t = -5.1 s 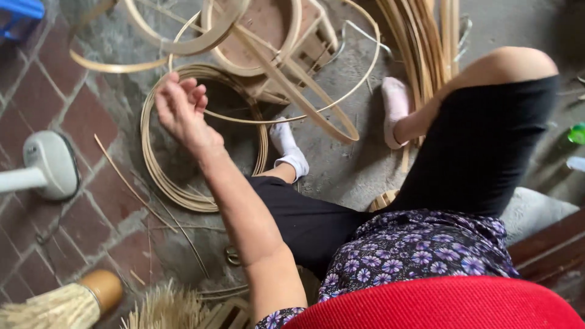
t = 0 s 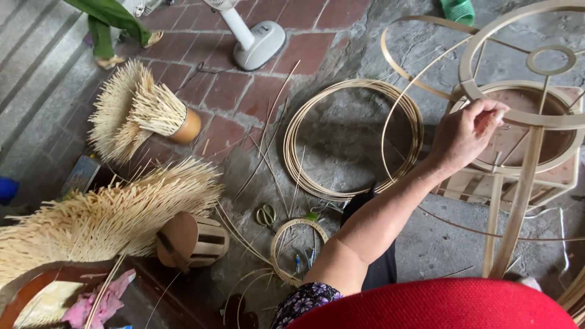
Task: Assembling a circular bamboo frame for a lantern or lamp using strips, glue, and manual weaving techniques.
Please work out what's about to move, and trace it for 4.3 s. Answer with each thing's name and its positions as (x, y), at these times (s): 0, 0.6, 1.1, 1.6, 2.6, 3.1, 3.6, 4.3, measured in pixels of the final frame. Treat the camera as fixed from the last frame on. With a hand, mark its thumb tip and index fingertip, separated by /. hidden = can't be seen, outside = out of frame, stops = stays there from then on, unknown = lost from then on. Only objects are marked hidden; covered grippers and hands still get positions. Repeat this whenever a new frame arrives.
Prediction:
round bamboo lamp frame: (535, 96) (540, 93) (566, 57) outside outside outside outside outside
long thin bamboo strip: hidden hidden (354, 118) (520, 151) (512, 142) (507, 146) stops
left hand: (502, 113)/(501, 112) (494, 119)/(495, 116) (448, 96)/(452, 93) (492, 69)/(493, 51) (481, 58)/(481, 43) (474, 63)/(485, 41) (463, 66)/(475, 48) (475, 64)/(480, 51)

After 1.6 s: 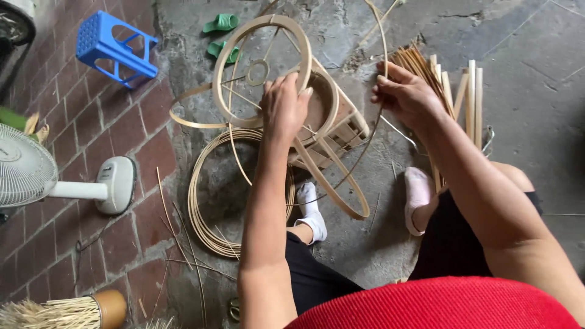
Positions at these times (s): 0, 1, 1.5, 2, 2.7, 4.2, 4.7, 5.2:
round bamboo lamp frame: (270, 82) (278, 77) (289, 72) (287, 73) (286, 75) (314, 75) stops
long thin bamboo strip: (377, 123) (370, 119) (371, 122) (366, 124) (367, 122) (385, 126) (383, 129) (412, 126)
left hand: (306, 89)/(297, 78) (298, 85)/(291, 75) (295, 91)/(291, 74) (288, 99)/(287, 83) (298, 91)/(294, 80) (359, 169)/(358, 163) (351, 168)/(350, 169) (348, 188)/(351, 187)
right hand: (382, 77)/(375, 64) (382, 71)/(377, 57) (384, 71)/(379, 59) (382, 70)/(377, 58) (382, 71)/(378, 59) (401, 75)/(400, 62) (398, 80)/(395, 68) (427, 76)/(423, 78)

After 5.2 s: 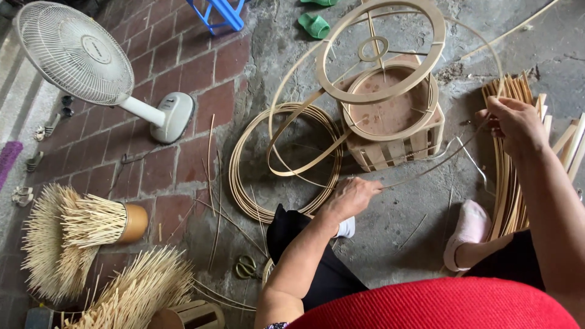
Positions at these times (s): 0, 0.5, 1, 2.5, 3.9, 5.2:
long thin bamboo strip: (462, 146) (453, 148) (426, 132) (411, 135) (465, 103) (458, 107)
left hand: (377, 191)/(379, 191) (370, 187)/(369, 186) (348, 181)/(349, 180) (313, 183)/(319, 179) (448, 167)/(429, 137) (430, 155)/(428, 150)
right hand: (494, 98)/(488, 100) (481, 100)/(474, 104) (452, 91)/(444, 92) (458, 100)/(442, 101) (461, 122)/(449, 124) (455, 141)/(443, 138)

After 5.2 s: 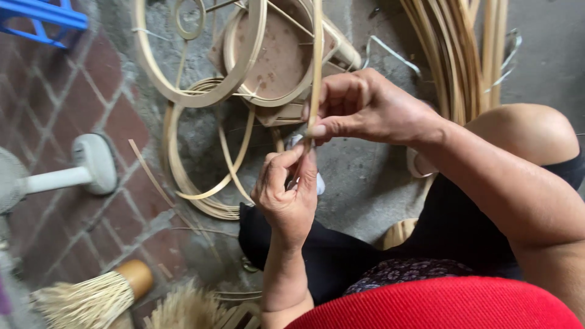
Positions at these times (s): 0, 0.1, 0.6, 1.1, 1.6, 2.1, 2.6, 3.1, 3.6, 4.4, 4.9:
long thin bamboo strip: (316, 73) (319, 75) (315, 88) (319, 100) (326, 74) (337, 50) (347, 70) (345, 69) (342, 64) (324, 72) (324, 71)
left hand: (310, 150)/(300, 149) (311, 152)/(300, 150) (310, 160)/(291, 150) (306, 162)/(300, 153) (306, 161)/(302, 151) (304, 156)/(300, 151) (305, 162)/(302, 157) (307, 165)/(306, 157) (312, 166)/(313, 154) (304, 156)/(303, 144) (303, 158)/(304, 145)
right hand: (317, 135)/(310, 129) (318, 133)/(310, 126) (316, 118)/(312, 122) (329, 125)/(327, 124) (318, 149)/(305, 134) (318, 140)/(316, 135) (318, 154)/(316, 143) (317, 160)/(315, 152) (320, 159)/(316, 149) (320, 173)/(329, 166) (313, 167)/(313, 167)

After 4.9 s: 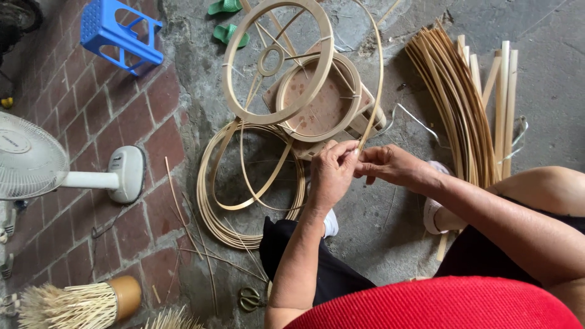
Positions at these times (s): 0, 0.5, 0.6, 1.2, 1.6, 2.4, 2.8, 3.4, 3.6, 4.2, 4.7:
long thin bamboo strip: (379, 91) (358, 112) (357, 114) (351, 120) (359, 108) (366, 105) (368, 102) (371, 103) (375, 103) (380, 104) (337, 151)
left hand: (356, 152)/(357, 143) (344, 155)/(345, 149) (346, 156)/(346, 149) (341, 160)/(341, 154) (342, 159)/(339, 158) (335, 166)/(329, 164) (326, 168)/(322, 165) (321, 164)/(322, 161) (321, 162)/(321, 159) (328, 158)/(332, 153) (325, 160)/(326, 155)
right hand: (356, 167)/(352, 171) (340, 172)/(342, 166) (339, 171)/(342, 165) (335, 175)/(359, 172) (352, 153)/(349, 142) (347, 163)/(331, 160) (343, 159)/(331, 154) (339, 160)/(336, 148) (336, 164)/(333, 152) (341, 161)/(335, 152) (344, 163)/(336, 144)

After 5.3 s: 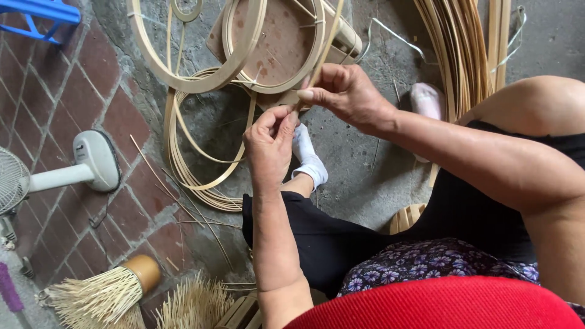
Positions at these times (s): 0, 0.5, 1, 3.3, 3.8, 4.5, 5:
long thin bamboo strip: (324, 50) (327, 42) (307, 43) outside outside outside outside
glue bottle with red cap: hidden hidden hidden hidden hidden (399, 26) (304, 40)
left hand: (295, 113)/(295, 108) (295, 109)/(292, 100) (291, 99)/(290, 96) (290, 33)/(282, 8) (253, 47)/(250, 26) (265, 68)/(264, 52) (255, 78)/(251, 62)
right hand: (305, 100)/(298, 96) (303, 94)/(300, 89) (326, 77)/(316, 65) unknown

